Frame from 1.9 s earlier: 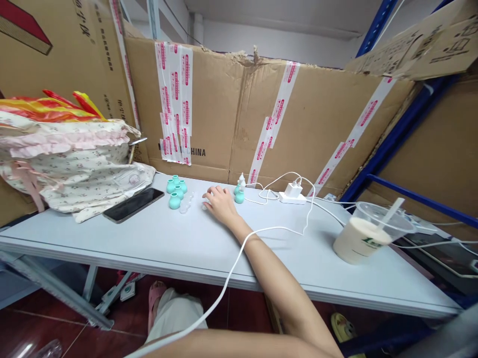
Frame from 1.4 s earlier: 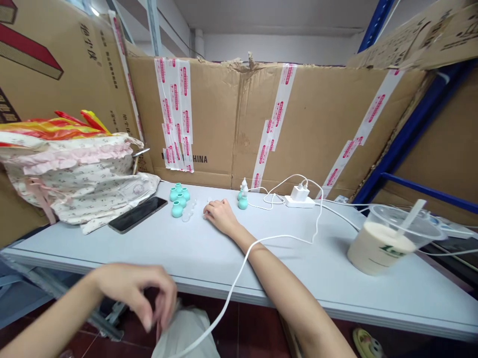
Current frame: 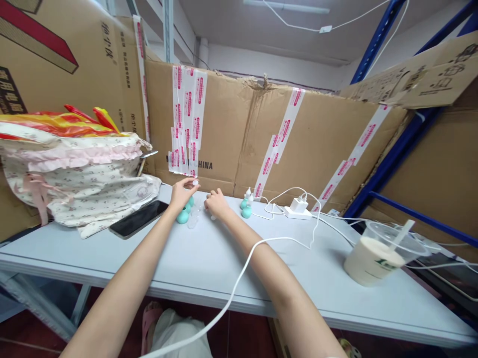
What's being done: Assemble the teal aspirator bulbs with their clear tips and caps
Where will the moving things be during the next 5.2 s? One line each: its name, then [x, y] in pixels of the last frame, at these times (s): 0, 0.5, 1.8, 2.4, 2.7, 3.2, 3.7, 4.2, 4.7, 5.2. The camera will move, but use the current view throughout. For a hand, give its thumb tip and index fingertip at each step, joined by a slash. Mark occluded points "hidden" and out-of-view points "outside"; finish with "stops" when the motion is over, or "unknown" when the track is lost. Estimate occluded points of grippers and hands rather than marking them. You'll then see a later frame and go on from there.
small white nozzle tip: [196, 182] [213, 199] [224, 206] [229, 209] [226, 199] [229, 202] [230, 202] [231, 204] [228, 202] [226, 199]
left hand: [200, 185]/[198, 180] [215, 200]/[215, 198] [219, 205]/[227, 201] [225, 207]/[232, 204] [223, 200]/[228, 192] [224, 202]/[231, 198] [222, 202]/[232, 199] [223, 204]/[233, 202] [223, 203]/[230, 199] [223, 200]/[227, 199]
right hand: [208, 207]/[207, 208] [222, 196]/[222, 197] [228, 207]/[224, 205] [232, 208]/[227, 206] [229, 200]/[224, 196] [232, 203]/[228, 199] [232, 203]/[228, 200] [231, 205]/[230, 202] [229, 202]/[228, 199] [229, 197]/[220, 195]

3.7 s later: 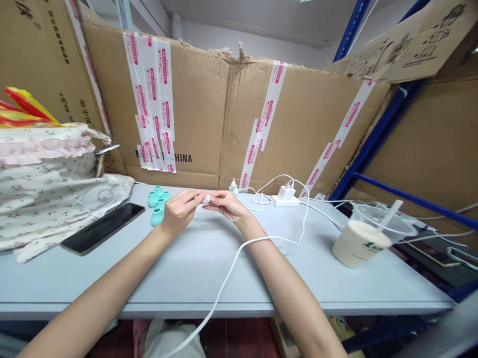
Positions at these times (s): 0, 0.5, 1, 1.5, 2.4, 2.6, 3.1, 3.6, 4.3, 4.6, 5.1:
small white nozzle tip: [208, 199] [210, 200] [207, 199] [205, 196] [213, 212] stops
clear plastic cap: [168, 226] [168, 226] [168, 226] [168, 226] [168, 226] [168, 226] [168, 226] [179, 212] [194, 192] [174, 177] [178, 179]
left hand: [198, 199]/[210, 195] [200, 202]/[212, 198] [201, 201]/[209, 195] [201, 197]/[206, 196] [164, 180]/[166, 182] [162, 178]/[167, 184] [172, 181]/[175, 189] [178, 188]/[177, 192] [195, 198]/[199, 192] [177, 179]/[181, 174] [177, 181]/[182, 176]
right hand: [210, 199]/[207, 197] [210, 202]/[210, 198] [208, 198]/[208, 195] [207, 193]/[198, 191] [209, 203]/[215, 203] [202, 198]/[205, 200] [175, 223]/[170, 216] [164, 237]/[164, 227] [204, 190]/[200, 187] [187, 220]/[185, 215] [183, 219]/[184, 219]

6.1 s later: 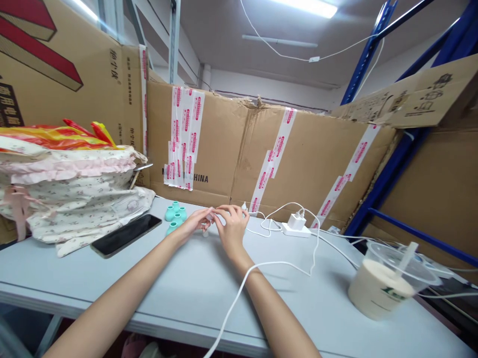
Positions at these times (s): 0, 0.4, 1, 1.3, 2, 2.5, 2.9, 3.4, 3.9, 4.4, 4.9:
small white nozzle tip: [224, 234] [224, 234] [224, 234] [221, 236] [215, 225] [223, 216] [223, 212] [222, 212] [219, 217] [220, 222] [220, 214]
clear plastic cap: [210, 216] [208, 208] [204, 206] [204, 205] [204, 205] [209, 210] [212, 213] [214, 213] [214, 217] [217, 223] [215, 216]
left hand: [213, 209]/[215, 216] [209, 206]/[214, 213] [206, 204]/[209, 207] [205, 204]/[209, 206] [205, 203]/[207, 208] [210, 207]/[213, 213] [217, 218]/[216, 216] [217, 216]/[215, 220] [216, 219]/[217, 218] [218, 225]/[218, 226] [215, 218]/[218, 217]
right hand: [215, 214]/[214, 211] [225, 207]/[223, 203] [225, 234]/[222, 231] [223, 238]/[220, 234] [213, 223]/[213, 219] [220, 215]/[222, 213] [222, 211]/[222, 210] [223, 209]/[222, 212] [218, 214]/[221, 217] [219, 222]/[225, 225] [213, 218]/[217, 212]

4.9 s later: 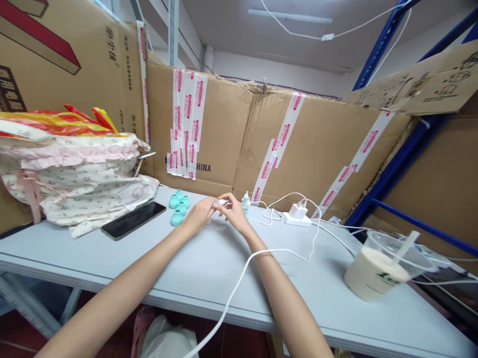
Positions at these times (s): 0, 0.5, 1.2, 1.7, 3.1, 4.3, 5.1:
teal aspirator bulb: [177, 218] [178, 215] [180, 211] [207, 193] [212, 208] [226, 205] [247, 223]
small white nozzle tip: [223, 202] [219, 207] hidden hidden [226, 205] [236, 186] hidden
clear plastic cap: [218, 204] [215, 209] [213, 208] [228, 199] [221, 206] [232, 193] [252, 214]
left hand: [218, 206]/[220, 205] [207, 211]/[205, 194] [184, 216]/[175, 212] [210, 195]/[210, 189] [218, 211]/[219, 202] [194, 184]/[199, 183] [210, 210]/[208, 204]
right hand: [216, 206]/[220, 201] [217, 207]/[216, 202] [214, 211]/[211, 204] [231, 200]/[228, 196] [218, 206]/[219, 202] [224, 207]/[225, 203] [245, 225]/[248, 218]

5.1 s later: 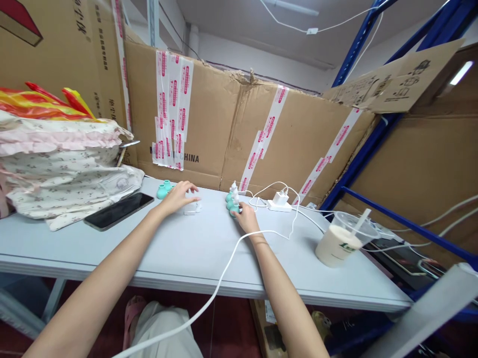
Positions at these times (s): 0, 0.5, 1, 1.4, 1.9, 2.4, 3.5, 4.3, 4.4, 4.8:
clear plastic cap: [184, 206] [187, 207] [190, 192] [176, 180] [174, 180] [191, 190] [189, 192] [188, 189] stops
small clear valve piece: hidden hidden hidden [187, 204] [191, 194] [196, 187] [200, 185] [197, 188] stops
left hand: [199, 198]/[197, 193] [192, 215]/[191, 210] [195, 195]/[194, 194] [178, 177]/[183, 180] [177, 177]/[185, 178] [194, 185]/[194, 191] [192, 184]/[196, 193] [193, 183]/[191, 191] stops
right hand: [233, 212]/[236, 206] [238, 200]/[250, 190] [235, 198]/[233, 190] [187, 208]/[186, 204] [192, 192]/[192, 193] [197, 187]/[195, 187] [202, 186]/[202, 183] [201, 189]/[196, 189] stops

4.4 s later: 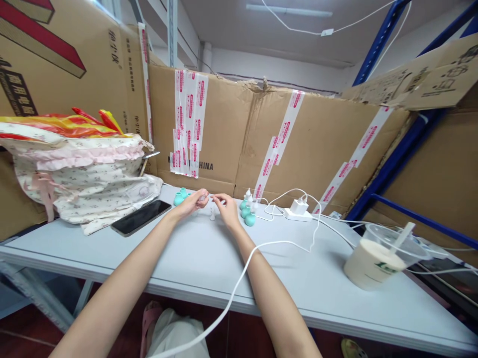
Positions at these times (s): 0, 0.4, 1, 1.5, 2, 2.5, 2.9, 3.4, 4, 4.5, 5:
clear plastic cap: [203, 199] [202, 197] [208, 205] [212, 206] hidden hidden hidden hidden hidden hidden hidden
small white nozzle tip: hidden hidden hidden hidden hidden hidden [212, 218] [212, 218] [213, 217] [213, 217] [218, 201]
left hand: [207, 191]/[205, 199] [205, 190]/[204, 197] [213, 198]/[207, 205] [217, 201]/[217, 205] [199, 185]/[205, 189] [197, 187]/[200, 193] [191, 186]/[194, 191] [192, 187]/[195, 192] [215, 214]/[218, 206] [217, 214]/[216, 218] [219, 202]/[215, 201]
right hand: [215, 197]/[210, 197] [214, 198]/[210, 198] [218, 196]/[213, 191] [215, 198]/[212, 198] [212, 202]/[208, 203] [203, 215]/[203, 214] [208, 204]/[208, 203] [208, 206]/[207, 205] [224, 197]/[224, 197] stops

